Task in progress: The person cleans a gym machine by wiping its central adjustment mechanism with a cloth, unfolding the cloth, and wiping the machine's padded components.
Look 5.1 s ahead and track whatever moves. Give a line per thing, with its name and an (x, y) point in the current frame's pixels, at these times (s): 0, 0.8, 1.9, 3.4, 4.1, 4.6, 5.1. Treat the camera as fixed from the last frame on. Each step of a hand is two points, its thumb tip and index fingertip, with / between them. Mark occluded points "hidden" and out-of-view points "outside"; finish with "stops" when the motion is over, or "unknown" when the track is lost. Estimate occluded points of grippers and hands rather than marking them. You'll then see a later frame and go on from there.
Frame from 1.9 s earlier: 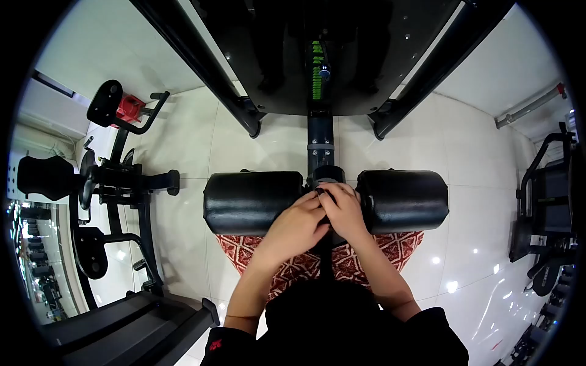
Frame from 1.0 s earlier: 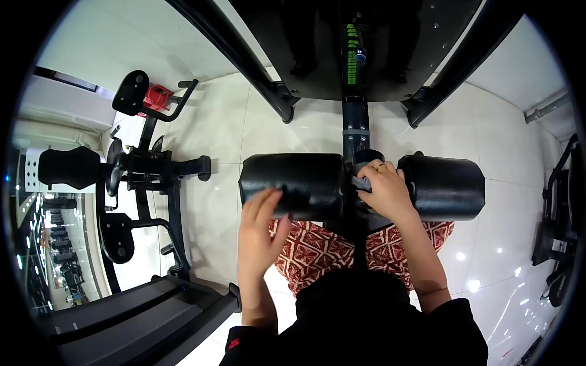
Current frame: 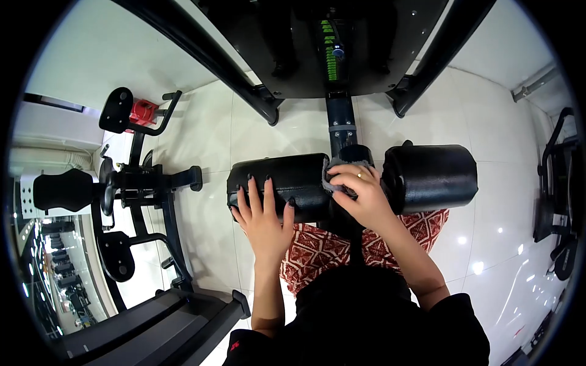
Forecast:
grey cloth: (342, 178) (351, 176) (355, 180) (337, 174) (335, 178) (331, 176) (334, 172)
black padded roller: (278, 188) (275, 182) (281, 182) (302, 177) (316, 175) (310, 176) (310, 176)
left hand: (287, 204)/(267, 181) (281, 181)/(282, 169) (281, 181)/(281, 170) (275, 168)/(277, 162) (306, 166)/(305, 152) (311, 161)/(308, 152) (311, 162)/(307, 153)
right hand: (335, 194)/(335, 184) (342, 173)/(340, 166) (333, 193)/(336, 192) (340, 187)/(336, 179) (337, 190)/(332, 180) (337, 187)/(331, 179) (338, 190)/(333, 175)

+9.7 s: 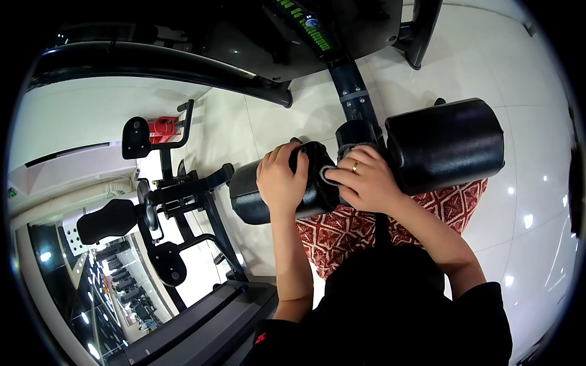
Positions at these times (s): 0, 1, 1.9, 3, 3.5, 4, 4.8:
grey cloth: (330, 171) (329, 171) (330, 171) (327, 170) (326, 162) (325, 164) (326, 159)
left hand: (300, 152)/(296, 146) (300, 147)/(295, 140) (301, 144)/(296, 137) (303, 135)/(300, 131) (304, 131)/(304, 129) (305, 131)/(304, 129) (308, 183)/(303, 165)
right hand: (342, 185)/(331, 174) (342, 186)/(328, 174) (342, 184)/(329, 172) (341, 185)/(327, 171) (340, 179)/(327, 165) stops

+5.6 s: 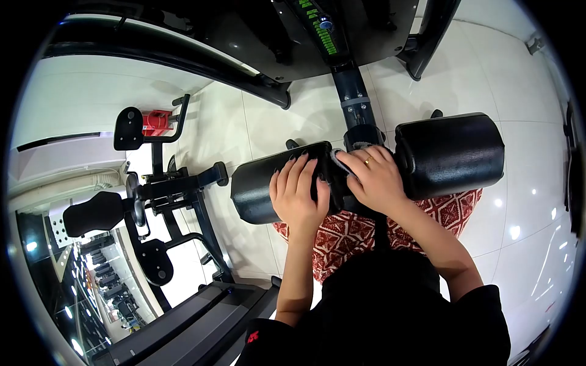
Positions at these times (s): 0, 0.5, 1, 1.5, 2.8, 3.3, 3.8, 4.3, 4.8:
grey cloth: (340, 157) (340, 167) (344, 170) (342, 159) (343, 148) (344, 154) (342, 155) (346, 161) (347, 154)
right hand: (351, 176)/(340, 157) (348, 179)/(338, 159) (347, 173)/(340, 156) (336, 163)/(336, 153) (340, 151)/(339, 141) (338, 160)/(338, 149) (337, 160)/(337, 149) (339, 166)/(337, 156) (341, 155)/(342, 144)

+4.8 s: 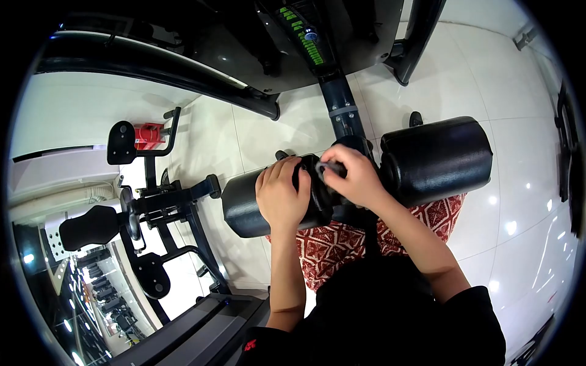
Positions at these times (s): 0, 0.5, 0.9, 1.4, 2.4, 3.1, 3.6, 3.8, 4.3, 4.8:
grey cloth: (331, 168) (333, 182) (329, 168) (332, 190) (325, 170) (331, 179) (330, 173) (330, 177) (330, 178) (332, 184)
left hand: (302, 169)/(297, 159) (302, 170)/(297, 161) (304, 180)/(298, 167) (300, 166)/(297, 157) (298, 156)/(298, 150) (298, 155)/(296, 147) (301, 189)/(299, 177) (304, 196)/(301, 183) (300, 173)/(297, 165) (299, 168)/(298, 161)
right hand: (326, 170)/(327, 159) (327, 187)/(324, 176) (324, 172)/(325, 160) (328, 197)/(327, 189) (319, 173)/(329, 170) (326, 185)/(324, 174) (327, 179)/(325, 168) (328, 183)/(325, 173) (328, 184)/(325, 174) (327, 191)/(326, 184)

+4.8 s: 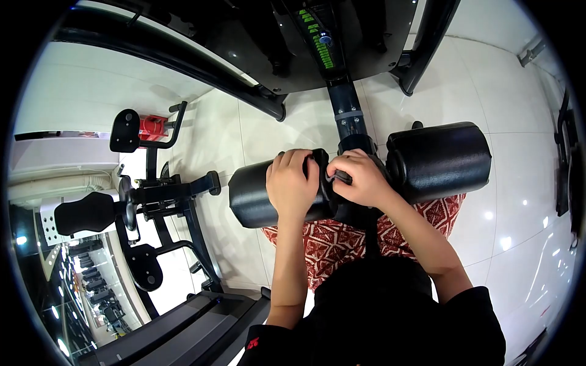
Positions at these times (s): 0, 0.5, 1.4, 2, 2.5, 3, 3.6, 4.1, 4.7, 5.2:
grey cloth: (340, 177) (339, 170) (339, 170) (336, 168) (337, 174) (335, 165) (334, 166) (335, 163) (334, 168) (334, 170)
left hand: (309, 159)/(308, 153) (309, 158)/(306, 152) (304, 184)/(301, 167) (303, 187)/(299, 165) (304, 162)/(300, 152) (303, 174)/(298, 158) (306, 172)/(300, 156) stops
right hand: (335, 183)/(334, 177) (335, 176)/(333, 167) (334, 175)/(333, 166) (332, 174)/(331, 165) (335, 180)/(333, 170) (331, 170)/(330, 161) (331, 171)/(330, 162) (332, 160)/(332, 152) (331, 170)/(331, 161) (331, 175)/(329, 165)

